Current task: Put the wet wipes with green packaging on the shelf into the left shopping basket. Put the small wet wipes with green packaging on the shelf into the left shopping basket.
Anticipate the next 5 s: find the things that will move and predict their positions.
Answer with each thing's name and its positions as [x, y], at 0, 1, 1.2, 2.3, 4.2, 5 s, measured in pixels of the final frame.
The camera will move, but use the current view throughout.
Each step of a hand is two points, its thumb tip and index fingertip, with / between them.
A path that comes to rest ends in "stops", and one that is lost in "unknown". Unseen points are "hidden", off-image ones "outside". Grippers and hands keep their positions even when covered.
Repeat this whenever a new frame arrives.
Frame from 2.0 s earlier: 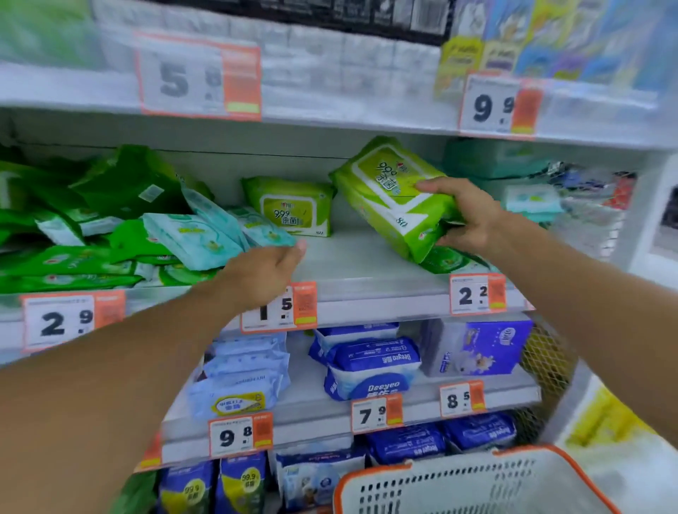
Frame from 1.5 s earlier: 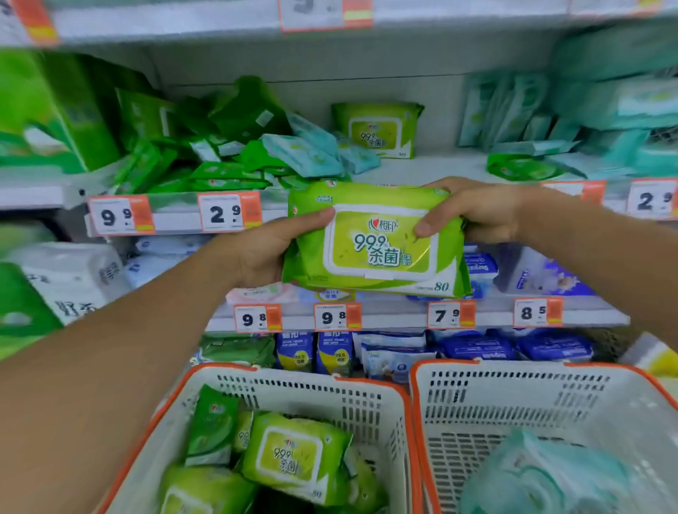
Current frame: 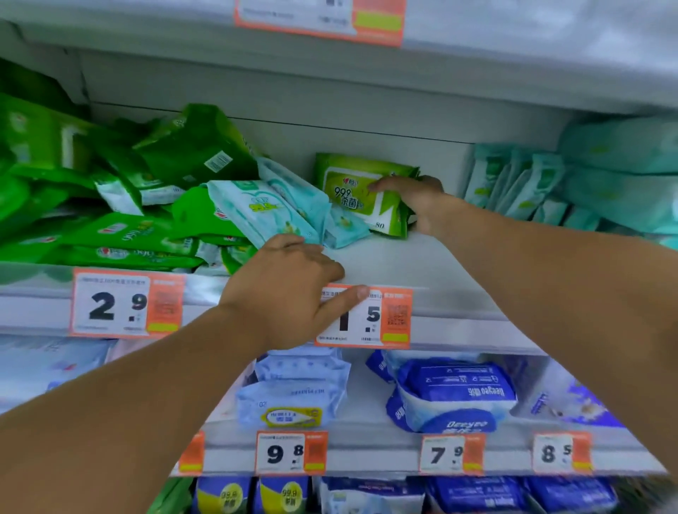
large green wipes pack: [366, 194] outside outside hidden hidden hidden
small green wipes pack: hidden hidden hidden [118, 234] outside outside
left hand: [365, 292]/[341, 280] outside/[219, 511] outside [156, 252]/[134, 201] [110, 452]/[192, 429] [181, 469]/[213, 494]
right hand: [368, 188]/[395, 188] outside outside [171, 251]/[195, 204] outside/[330, 513] [339, 449]/[301, 419]

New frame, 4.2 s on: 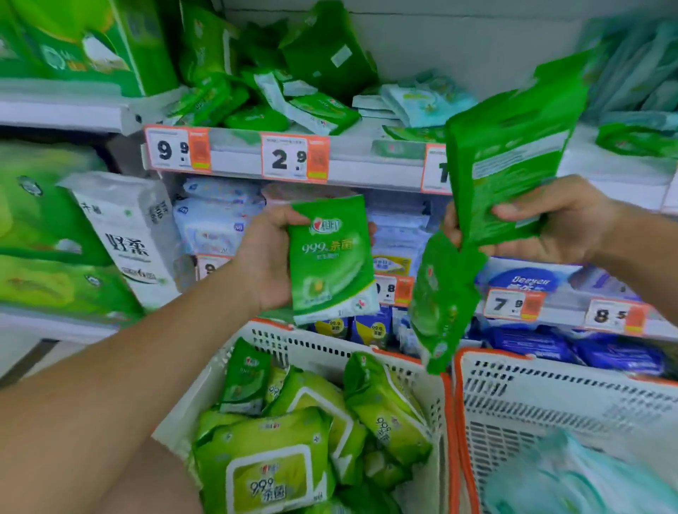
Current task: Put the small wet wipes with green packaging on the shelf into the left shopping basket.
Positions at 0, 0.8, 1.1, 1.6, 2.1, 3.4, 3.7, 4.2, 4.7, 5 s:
small green wipes pack: [331, 258] [346, 302] [332, 341] [260, 360] [251, 377] [251, 377] [251, 377] [251, 377] [251, 377] hidden
small green wipes pack: [445, 300] [400, 303] [384, 366] [395, 370] [379, 484] hidden hidden hidden hidden hidden
small green wipes pack: [516, 148] [487, 205] [433, 279] [415, 285] [374, 272] hidden hidden [393, 434] [393, 434] hidden
small green wipes pack: [415, 135] [415, 135] [415, 135] [415, 135] [415, 135] [364, 81] [366, 58] [425, 181] [398, 342] hidden
small green wipes pack: [321, 112] [321, 112] [321, 112] [321, 112] [321, 112] [336, 140] [354, 125] [347, 184] [305, 346] hidden
small light blue wipes pack: [447, 93] [447, 93] [447, 93] [447, 93] [447, 93] [447, 93] [447, 93] [447, 93] [447, 93] [451, 36]
left hand: [320, 217]/[350, 224] [345, 245]/[362, 261] [333, 284]/[350, 297] [282, 296]/[277, 309] [347, 247]/[352, 242] [324, 129]/[330, 124] [339, 99]/[349, 95] [343, 159]/[351, 157] [306, 252]/[306, 261] [366, 112]/[349, 108]
right hand: [530, 213]/[462, 208] [443, 237]/[414, 229] [387, 307]/[382, 284] [397, 299]/[378, 280] [374, 317]/[387, 263] [373, 102]/[381, 78] [367, 82]/[370, 60] [432, 189]/[412, 153] [394, 276]/[384, 274] [405, 91]/[435, 77]

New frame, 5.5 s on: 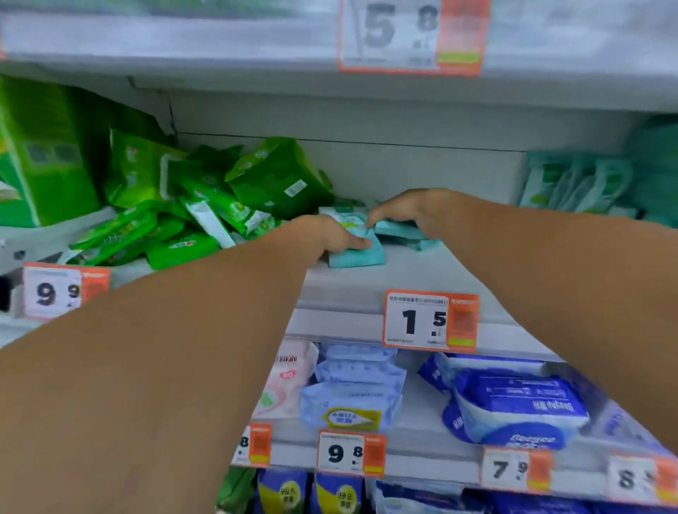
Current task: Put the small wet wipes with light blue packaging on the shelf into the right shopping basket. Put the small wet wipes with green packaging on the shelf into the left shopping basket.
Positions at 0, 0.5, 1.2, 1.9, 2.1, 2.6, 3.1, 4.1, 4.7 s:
small light blue wipes pack: [353, 237] [343, 234] outside hidden hidden hidden hidden outside outside
small light blue wipes pack: [398, 229] [438, 248] outside hidden hidden hidden hidden hidden hidden
bunch of small green wipes packs: [122, 236] [122, 236] [122, 236] [122, 236] [122, 236] [161, 222] [163, 193] [258, 429] [222, 426]
bunch of small green wipes packs: [217, 212] [217, 212] [217, 212] [217, 212] [217, 212] [204, 196] [259, 184] outside outside
left hand: [372, 239]/[340, 243] [358, 255]/[360, 216] outside [269, 219]/[232, 178] [197, 247]/[129, 202] [185, 244]/[142, 199] [204, 192]/[175, 160] [287, 420]/[307, 427] [262, 429]/[257, 437]
right hand: [362, 227]/[382, 220] [432, 286]/[418, 257] outside [360, 283]/[361, 261] [244, 253]/[277, 227] [192, 225]/[222, 165] [252, 194]/[252, 181] outside outside/[404, 417]

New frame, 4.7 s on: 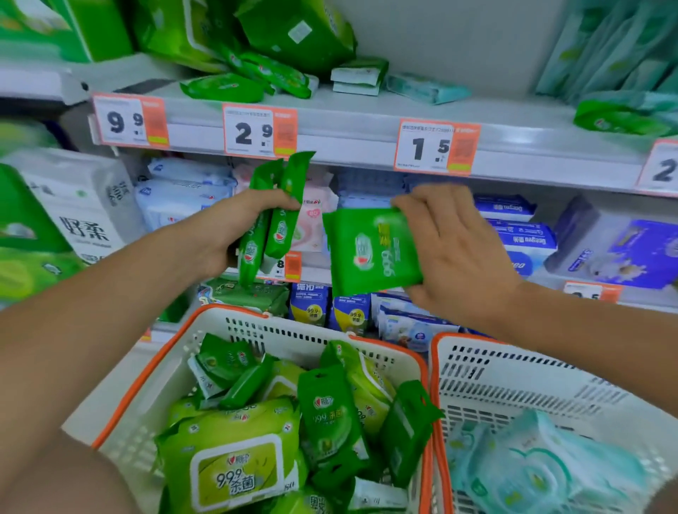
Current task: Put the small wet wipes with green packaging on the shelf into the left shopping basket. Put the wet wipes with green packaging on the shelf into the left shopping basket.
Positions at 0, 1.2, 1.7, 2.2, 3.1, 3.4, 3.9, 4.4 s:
bunch of small green wipes packs: [271, 217] [273, 360] stops
bunch of small green wipes packs: [373, 251] [326, 394] hidden hidden [299, 443] stops
large green wipes pack: [297, 34] [297, 34] [297, 34] [305, 44] [287, 158] [217, 343] hidden hidden
large green wipes pack: [175, 32] [175, 32] [175, 32] [175, 32] [175, 32] [175, 32] [176, 15] [198, 10]
left hand: [302, 210]/[298, 220] [252, 238]/[249, 242] [218, 59]/[158, 20] outside/[242, 16] [215, 164]/[230, 162] [163, 314]/[166, 325] [162, 39]/outside [175, 31]/outside
right hand: [407, 276]/[406, 206] [337, 347]/[350, 344] [279, 59]/outside [308, 50]/[302, 9] [348, 156]/[343, 92] [295, 325]/[271, 289] [179, 63]/outside [193, 50]/outside

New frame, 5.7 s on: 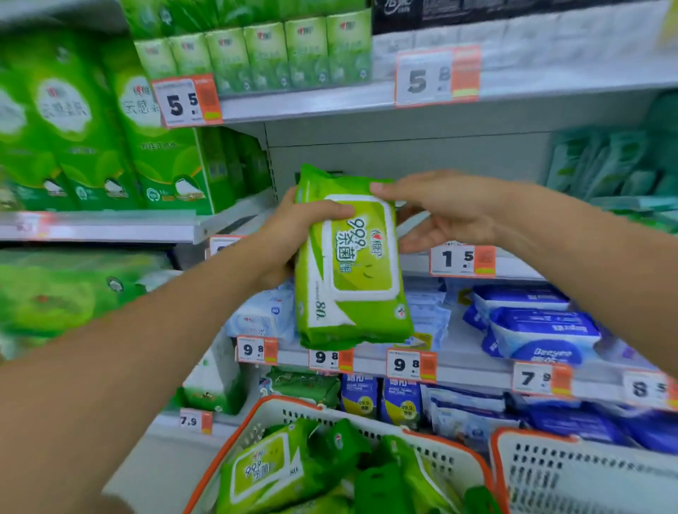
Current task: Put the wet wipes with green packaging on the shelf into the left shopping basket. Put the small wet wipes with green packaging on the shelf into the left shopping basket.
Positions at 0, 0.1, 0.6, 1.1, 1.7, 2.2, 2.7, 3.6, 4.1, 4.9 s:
large green wipes pack: [350, 258] [348, 282] [359, 386] outside stops
small green wipes pack: [296, 224] [296, 224] [296, 224] [296, 224] [296, 224] [315, 211] [309, 180] [355, 318] [323, 431] [341, 433]
small green wipes pack: [338, 220] [338, 220] [338, 220] [338, 220] [338, 220] [348, 225] [381, 185] [416, 305] [424, 424] hidden
left hand: [357, 217]/[345, 201] [344, 236]/[336, 230] [315, 379]/[327, 355] [350, 481]/[341, 459] [342, 322]/[338, 320] [308, 226]/[303, 210] [293, 180]/[288, 188] [360, 334]/[342, 294] [329, 422]/[331, 391] [307, 229]/[292, 195]
right hand: [367, 186]/[368, 202] [360, 232]/[359, 244] [403, 388]/[362, 357] outside/[399, 505] [356, 364]/[360, 353] [324, 226]/[334, 218] [374, 193]/[370, 183] [419, 297]/[395, 290] [409, 413]/[407, 380] [346, 217]/[358, 186]

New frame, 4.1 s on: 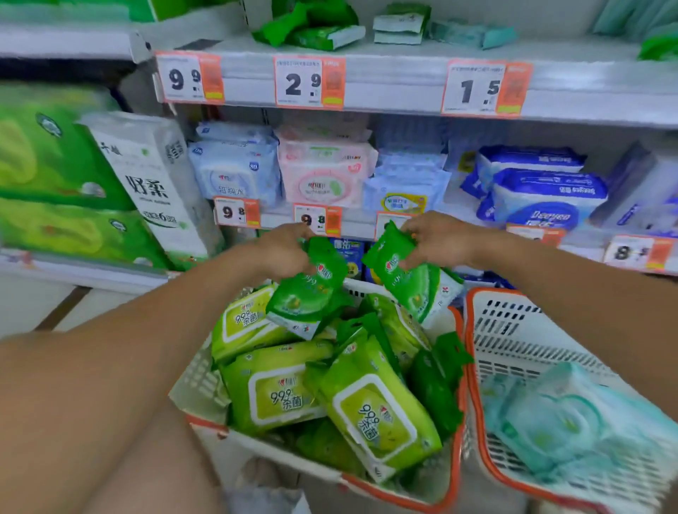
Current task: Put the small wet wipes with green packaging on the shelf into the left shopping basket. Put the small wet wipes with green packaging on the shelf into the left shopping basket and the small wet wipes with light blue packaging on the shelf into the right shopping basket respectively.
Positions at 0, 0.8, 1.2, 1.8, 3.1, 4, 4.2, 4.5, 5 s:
small green wipes pack: [309, 288] [327, 291] [327, 291] [327, 291] [327, 291] [327, 291] [327, 291] hidden hidden
small green wipes pack: [411, 276] hidden hidden hidden [406, 331] [406, 331] [406, 331] hidden hidden
small green wipes pack: [281, 25] [281, 25] [302, 10] outside [308, 108] [287, 321] [284, 284] hidden hidden
small green wipes pack: [328, 37] [328, 37] [315, 34] [396, 9] [476, 68] [347, 310] [353, 288] hidden hidden
small green wipes pack: hidden hidden hidden [373, 69] [412, 74] [443, 47] [443, 47] [443, 58] [375, 46]
small light blue wipes pack: [474, 34] [474, 34] [474, 34] [474, 34] [474, 34] [474, 34] [474, 34] [474, 34] [461, 16]
left hand: [316, 273]/[318, 246] [287, 46]/outside [300, 42]/[283, 0] outside [289, 115]/[266, 75] [295, 271]/[291, 267] [311, 102]/[318, 103] [382, 6]/[369, 12] [400, 53]/[378, 33]
right hand: [397, 266]/[397, 238] [340, 31]/outside [308, 54]/[317, 23] [401, 32]/outside [475, 123]/[523, 39] [366, 318]/[354, 287] [396, 155]/[390, 145] [413, 33]/[452, 37] [446, 43]/[482, 30]

